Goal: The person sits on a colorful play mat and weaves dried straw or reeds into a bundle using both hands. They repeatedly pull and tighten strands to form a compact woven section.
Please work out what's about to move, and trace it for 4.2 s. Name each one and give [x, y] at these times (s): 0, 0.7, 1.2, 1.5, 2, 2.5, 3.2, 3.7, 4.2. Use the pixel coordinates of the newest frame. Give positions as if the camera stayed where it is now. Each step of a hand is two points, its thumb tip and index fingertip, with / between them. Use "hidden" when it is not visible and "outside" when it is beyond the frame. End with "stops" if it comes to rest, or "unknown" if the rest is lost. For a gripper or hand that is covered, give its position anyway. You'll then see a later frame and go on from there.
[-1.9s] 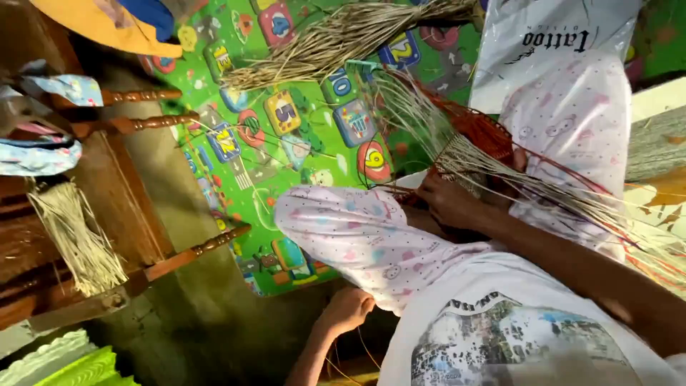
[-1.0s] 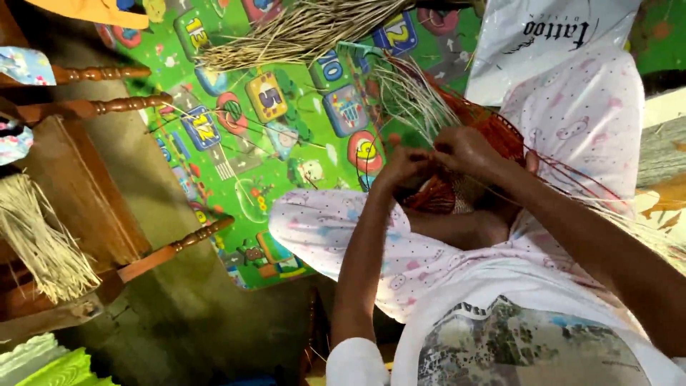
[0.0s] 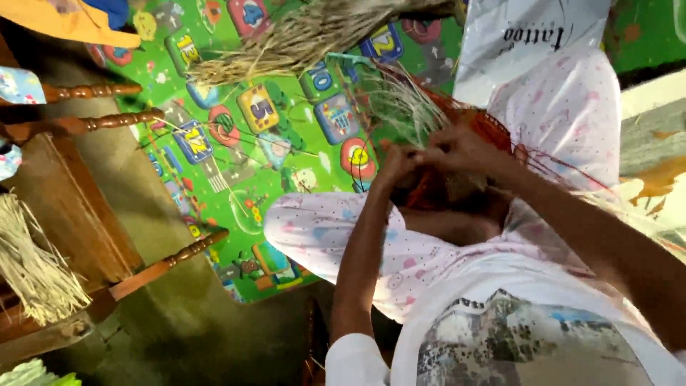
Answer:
left hand: [424, 158]/[422, 154] [434, 161]/[430, 157] [423, 156]/[421, 155] [433, 160]/[425, 162] [439, 161]/[429, 161] [438, 158]/[429, 160] [445, 152]/[430, 159] [441, 147]/[430, 154] [443, 161]/[437, 152]
right hand: [418, 154]/[432, 163] [429, 151]/[447, 149] [429, 148]/[437, 152] [428, 152]/[453, 152] [444, 153]/[459, 154] [426, 168]/[418, 151] [429, 129]/[428, 106] [436, 163]/[442, 137] [459, 147]/[470, 148]

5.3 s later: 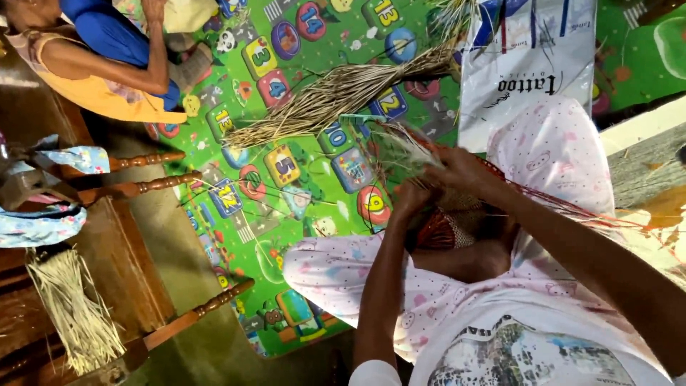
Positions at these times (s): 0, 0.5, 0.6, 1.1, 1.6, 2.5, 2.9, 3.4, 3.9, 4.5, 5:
left hand: [442, 189]/[434, 196] [446, 190]/[439, 192] [450, 195]/[444, 197] [451, 183]/[437, 197] [449, 177]/[428, 192] [452, 187]/[446, 191] [443, 188]/[438, 198] [451, 182]/[443, 185] [444, 184]/[439, 189] [449, 176]/[436, 182] [455, 178]/[450, 181]
right hand: [428, 174]/[434, 176] [453, 193]/[467, 193] [454, 187]/[471, 187] [442, 182]/[446, 179] [445, 187]/[455, 183] [442, 185]/[469, 187] [438, 189]/[441, 185] [450, 176]/[447, 167] [437, 188]/[439, 174] [448, 181]/[453, 165] [439, 170]/[450, 178]

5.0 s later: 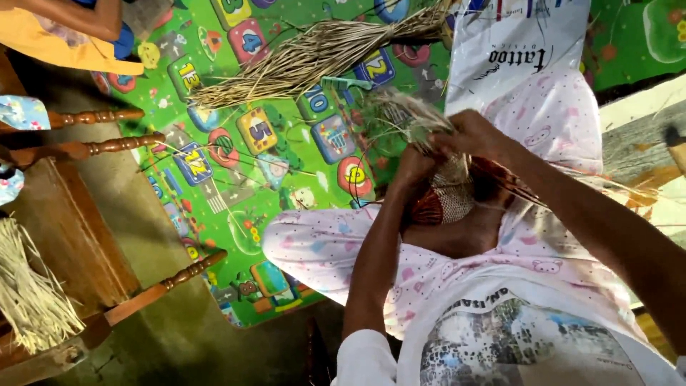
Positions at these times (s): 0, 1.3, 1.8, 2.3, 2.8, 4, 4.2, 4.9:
red and cream woven straw piece: [451, 182] [451, 182] [451, 182] [449, 180] [449, 179] [457, 170] [463, 173] [456, 186]
left hand: [450, 150]/[442, 153] [459, 148]/[438, 143] [449, 145]/[441, 153] [441, 141]/[433, 152] [449, 144]/[439, 148] [233, 72]/[224, 86] [189, 73]/[183, 68] [420, 189]/[411, 191]
right hand: [434, 141]/[445, 150] [446, 138]/[454, 126] [453, 161]/[462, 148] [443, 153]/[450, 142] [445, 137]/[451, 126] [517, 188]/[513, 188] [551, 198]/[535, 188] unknown

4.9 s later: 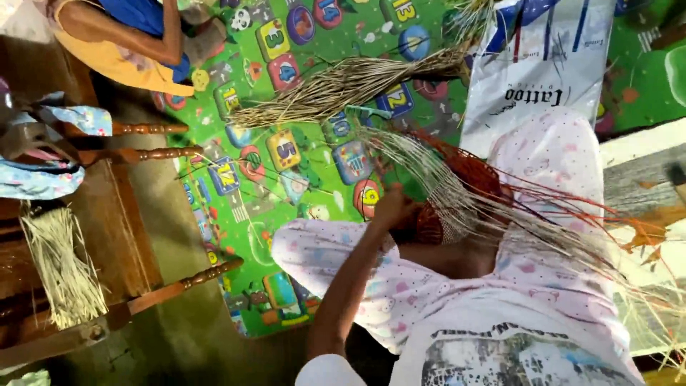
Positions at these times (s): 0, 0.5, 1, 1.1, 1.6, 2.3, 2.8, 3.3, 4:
red and cream woven straw piece: [450, 204] [459, 203] [466, 205] [466, 208] [481, 214] [463, 197] [457, 186] [457, 186] [447, 202]
left hand: [419, 206]/[412, 208] [419, 210]/[414, 211] [417, 215]/[412, 219] [418, 213]/[413, 217] [345, 216]/[337, 221] [352, 281]/[345, 285] [370, 337]/[357, 345] [397, 332]/[394, 331] [450, 167]/[449, 168]

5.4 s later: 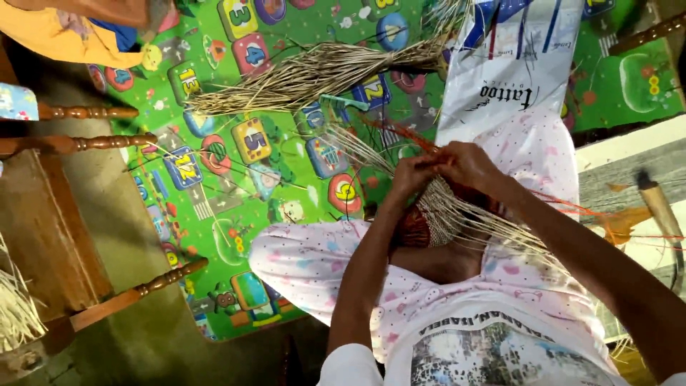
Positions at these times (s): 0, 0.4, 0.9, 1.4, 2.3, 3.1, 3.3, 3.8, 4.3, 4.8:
right hand: [438, 167]/[438, 159] [442, 174]/[450, 171] [440, 165]/[451, 169] [434, 178]/[438, 173] [447, 170]/[462, 176] [432, 156]/[437, 146] [437, 168]/[446, 160] [443, 168]/[451, 172] [436, 157]/[448, 158] [435, 158]/[446, 161]

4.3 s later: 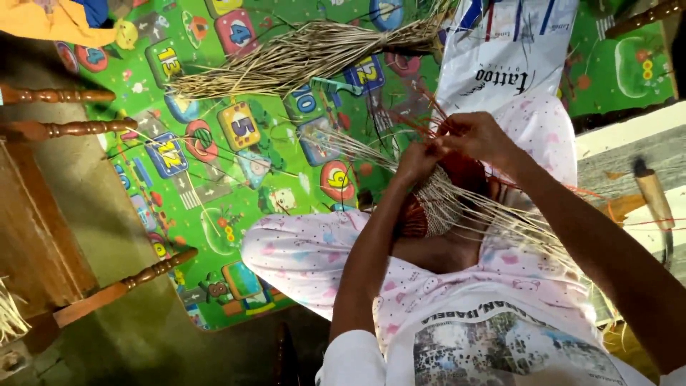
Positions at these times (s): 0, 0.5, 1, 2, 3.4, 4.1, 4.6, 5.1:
left hand: [443, 154]/[437, 156] [452, 157]/[441, 156] [446, 150]/[437, 156] [452, 150]/[440, 155] [414, 116]/[408, 116] [238, 44]/[214, 52] [303, 133]/[289, 127] [320, 144]/[311, 136]
right hand: [439, 147]/[451, 148] [437, 147]/[448, 151] [436, 150]/[449, 149] [445, 145]/[448, 146] [446, 139]/[441, 109] [539, 207]/[526, 189] unknown

